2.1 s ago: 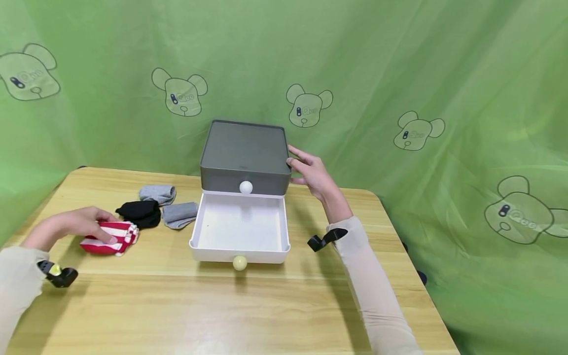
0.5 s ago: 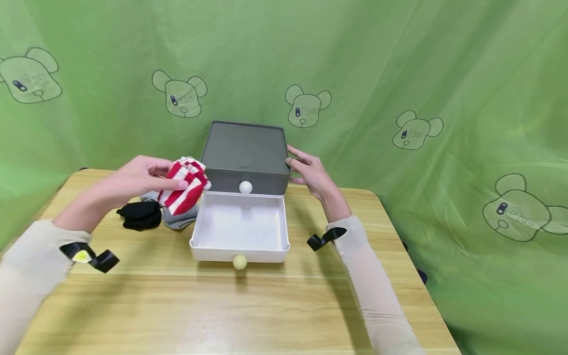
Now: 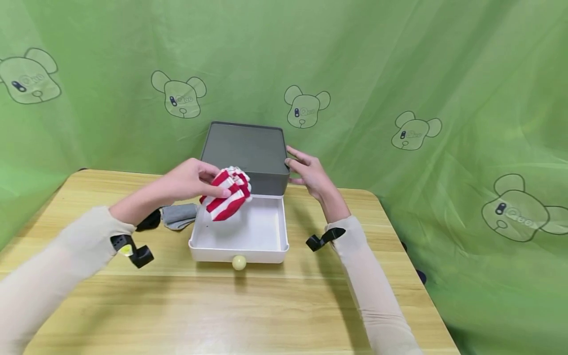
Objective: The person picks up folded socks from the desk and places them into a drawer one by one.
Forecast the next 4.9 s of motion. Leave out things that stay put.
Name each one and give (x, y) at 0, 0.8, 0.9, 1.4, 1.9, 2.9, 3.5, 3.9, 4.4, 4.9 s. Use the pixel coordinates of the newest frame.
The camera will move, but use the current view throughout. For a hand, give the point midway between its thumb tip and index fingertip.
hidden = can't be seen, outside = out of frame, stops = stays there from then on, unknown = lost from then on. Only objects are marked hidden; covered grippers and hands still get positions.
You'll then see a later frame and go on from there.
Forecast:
red and white striped folded socks: (227, 194) (257, 213) (259, 215) (259, 227) stops
left hand: (243, 191) (275, 210) (277, 211) (281, 220) (278, 222) (283, 213) (216, 175) (169, 173) (149, 187) (145, 202)

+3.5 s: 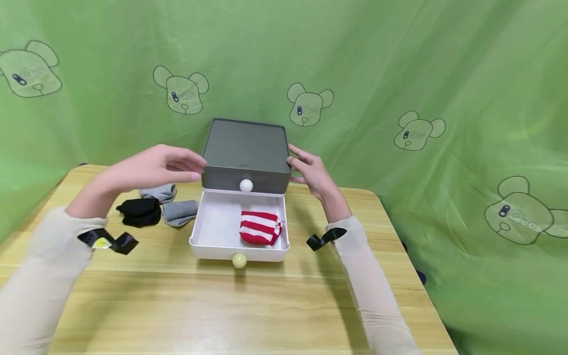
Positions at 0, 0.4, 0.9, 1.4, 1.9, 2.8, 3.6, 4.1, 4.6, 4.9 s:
black folded socks: (139, 212) (139, 212) (139, 212) (139, 212) (141, 212) (140, 214) (133, 202) (152, 187) (194, 193) (211, 203)
left hand: (218, 172) (171, 170) (150, 184) (146, 199) (149, 206) (149, 214) (142, 200) (165, 189) (205, 196) (221, 204)

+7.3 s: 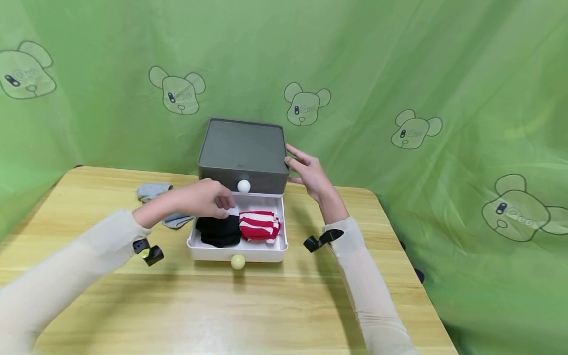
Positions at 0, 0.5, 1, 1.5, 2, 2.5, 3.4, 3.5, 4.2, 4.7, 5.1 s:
white drawer with yellow knob: (239, 230) (239, 230) (239, 230) (239, 229) (238, 218) (241, 211) (242, 205) stops
left hand: (245, 213) (247, 272) (254, 277) (260, 271) (257, 254) (262, 237) (263, 222) (262, 219) (262, 215) (251, 226) (255, 225)

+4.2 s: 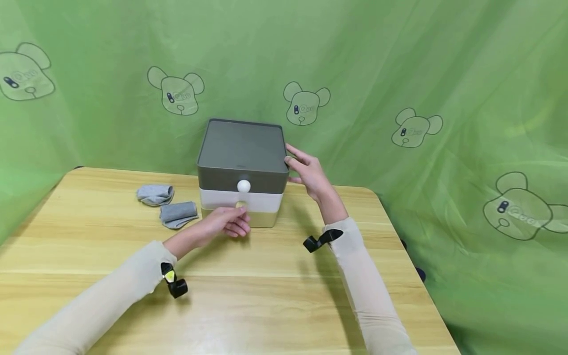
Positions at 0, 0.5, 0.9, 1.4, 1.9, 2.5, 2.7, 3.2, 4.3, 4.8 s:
yellow drawer with gray knob: (249, 219) (249, 219) (240, 219) (240, 219) (241, 221) (242, 221) (242, 222) (240, 228) (240, 233) (239, 243)
left hand: (262, 215) (251, 227) (255, 225) (257, 225) (259, 230) (259, 230) (258, 230) (256, 241) (258, 255) (255, 278)

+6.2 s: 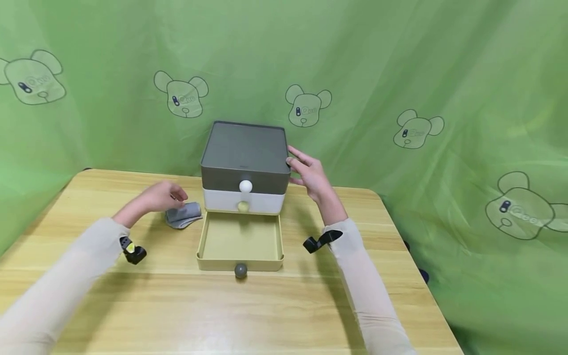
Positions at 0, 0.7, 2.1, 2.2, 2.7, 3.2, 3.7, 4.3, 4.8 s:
gray folded sock: (184, 215) (183, 217) (201, 226) (210, 228) (247, 237) (260, 238) stops
left hand: (201, 202) (200, 213) (220, 221) (228, 222) (265, 232) (275, 234) (276, 237) (275, 234) (283, 232)

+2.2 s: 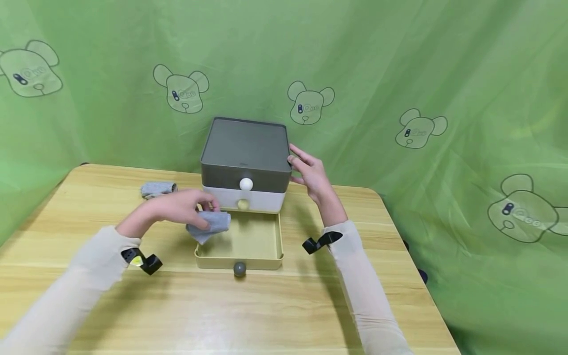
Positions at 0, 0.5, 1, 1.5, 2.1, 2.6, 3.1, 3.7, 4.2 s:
gray folded sock: (209, 226) (247, 236) (260, 237) (261, 241) (262, 239) stops
left hand: (227, 221) (265, 231) (275, 233) (276, 236) (275, 233) (284, 231) (254, 209) (157, 151) (156, 179)

